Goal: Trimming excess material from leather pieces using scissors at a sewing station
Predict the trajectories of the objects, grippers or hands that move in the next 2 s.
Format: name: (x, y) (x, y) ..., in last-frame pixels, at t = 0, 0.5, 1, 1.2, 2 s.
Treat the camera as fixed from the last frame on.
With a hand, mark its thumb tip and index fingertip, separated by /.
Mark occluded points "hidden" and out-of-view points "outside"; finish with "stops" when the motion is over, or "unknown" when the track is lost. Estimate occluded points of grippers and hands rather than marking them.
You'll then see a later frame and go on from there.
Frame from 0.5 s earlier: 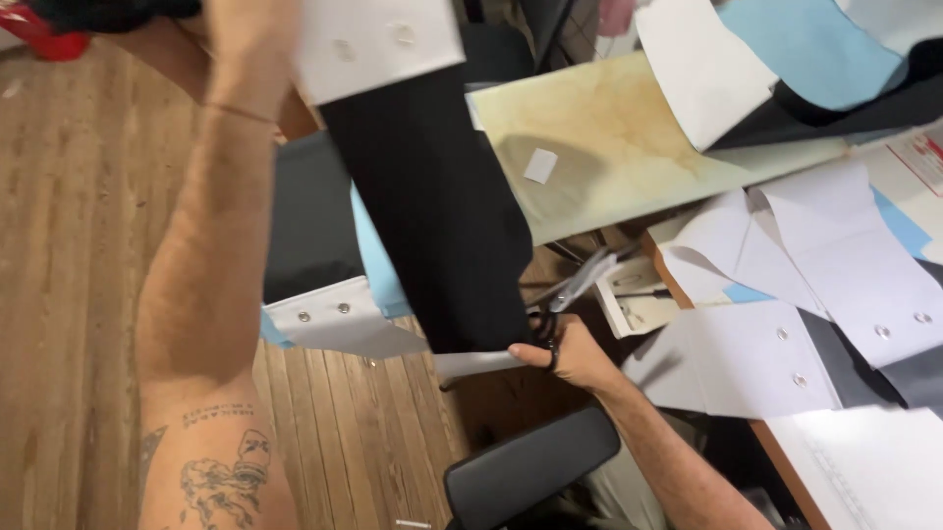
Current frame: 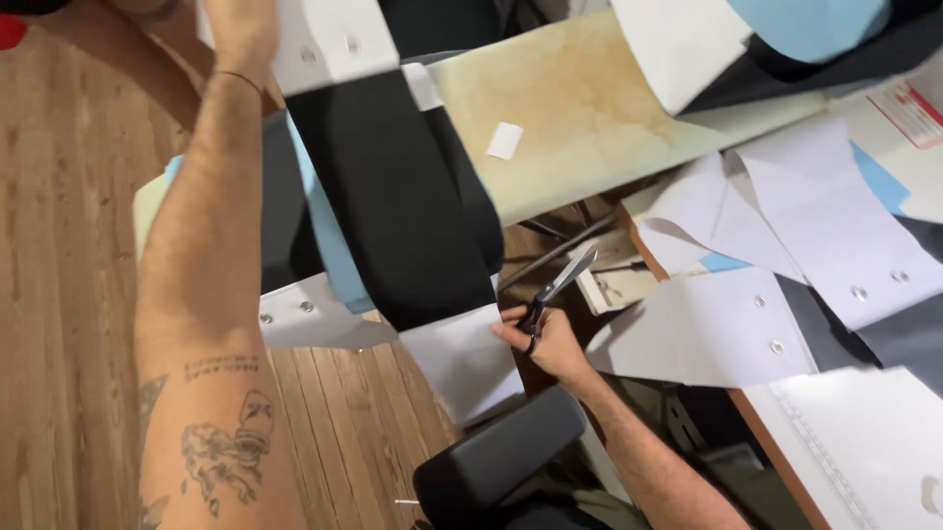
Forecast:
black-handled scissors: (548, 296) (664, 377) outside outside outside
black and white leather piece with eyelets: (390, 199) (412, 233) (467, 262) stops
black and white leather piece with eyelets: (869, 258) (869, 258) (925, 260) (907, 258) (935, 246)
left hand: outside (525, 85)/(476, 131) outside (931, 339)/outside outside
right hand: (497, 327)/(502, 324) (633, 425)/(644, 412) outside outside outside

